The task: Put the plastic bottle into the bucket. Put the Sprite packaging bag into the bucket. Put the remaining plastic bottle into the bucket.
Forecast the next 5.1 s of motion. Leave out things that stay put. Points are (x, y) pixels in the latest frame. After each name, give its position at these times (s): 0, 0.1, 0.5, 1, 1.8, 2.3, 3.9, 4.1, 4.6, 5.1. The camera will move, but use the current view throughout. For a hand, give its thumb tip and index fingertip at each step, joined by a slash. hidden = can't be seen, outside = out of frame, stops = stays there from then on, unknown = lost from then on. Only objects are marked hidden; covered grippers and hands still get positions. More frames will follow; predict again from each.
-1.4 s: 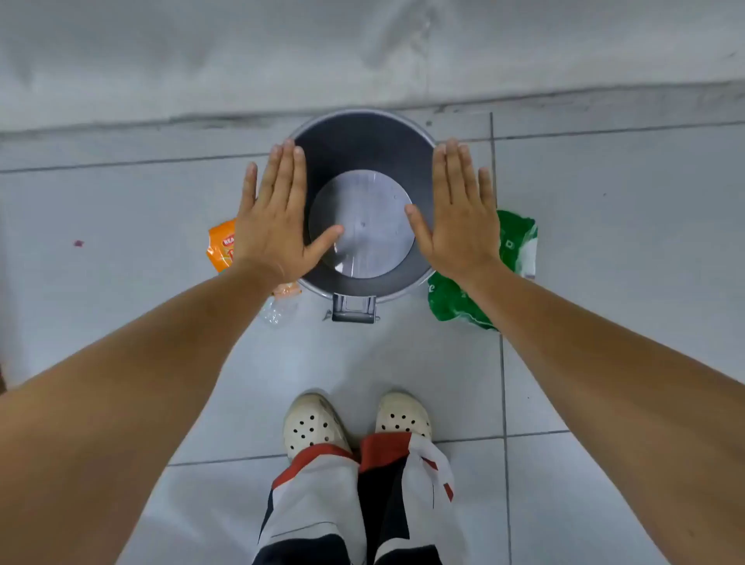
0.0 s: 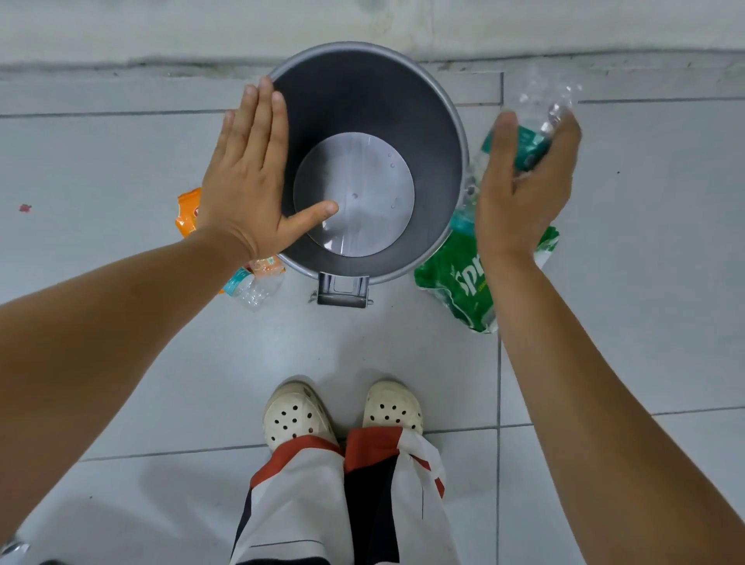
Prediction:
clear plastic bottle with teal label: (518, 149) (473, 142) (335, 176) (335, 176) (335, 176) hidden hidden hidden hidden hidden
green Sprite packaging bag: (480, 275) (480, 275) (480, 275) (491, 254) (526, 93) (358, 170) (351, 176) stops
clear plastic bottle with teal label: (241, 283) (241, 283) (241, 283) (241, 283) (241, 283) (241, 283) (228, 265) (207, 217) (317, 153) (317, 153)
clear plastic bottle with teal label: hidden hidden hidden hidden hidden hidden (201, 177) (201, 177) (201, 177) (244, 212)
left hand: (336, 195)/(275, 93) (336, 195)/(276, 94) (335, 194)/(276, 95) (335, 194)/(275, 94) (335, 194)/(277, 96) (337, 201)/(273, 98) (220, 242)/(205, 228) (189, 185)/(163, 161) (188, 114)/(187, 110) (271, 239)/(230, 215)
right hand: (514, 111)/(546, 112) (452, 110)/(489, 103) (463, 154)/(494, 138) (416, 296)/(454, 249) (459, 204)/(450, 149) (339, 249)/(335, 212) (391, 151)/(435, 89) (391, 151)/(437, 91) (395, 148)/(438, 90) (396, 147)/(440, 92)

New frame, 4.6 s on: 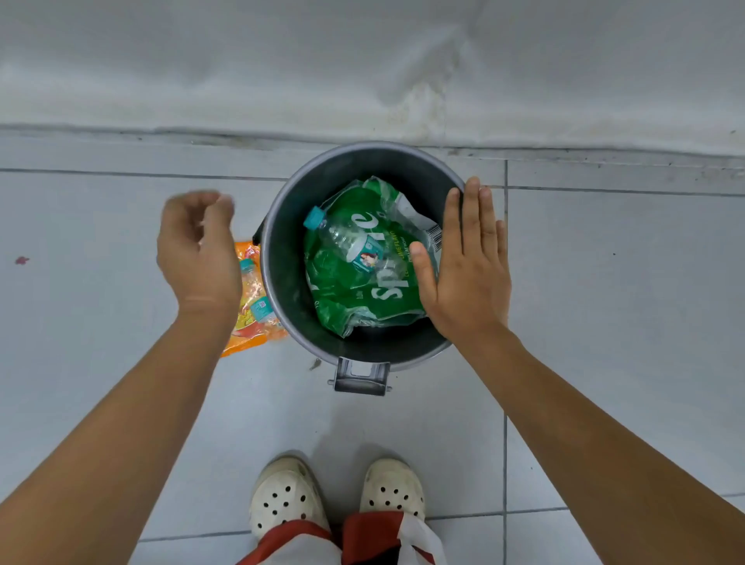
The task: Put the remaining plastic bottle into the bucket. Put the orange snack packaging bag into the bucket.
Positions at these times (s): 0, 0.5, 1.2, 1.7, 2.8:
clear plastic bottle with teal label: (258, 303) (259, 286) (379, 242) (364, 243) hidden
orange snack bag: (244, 301) (244, 301) (244, 301) (236, 288) (377, 265)
left hand: (222, 201)/(220, 196) (281, 309)/(240, 282) (372, 263)/(317, 192) (292, 335)/(261, 281) (387, 323)/(404, 271)
right hand: (420, 239)/(462, 189) (421, 239)/(464, 190) (424, 237)/(462, 189) (425, 237)/(463, 189) (446, 238)/(470, 185)

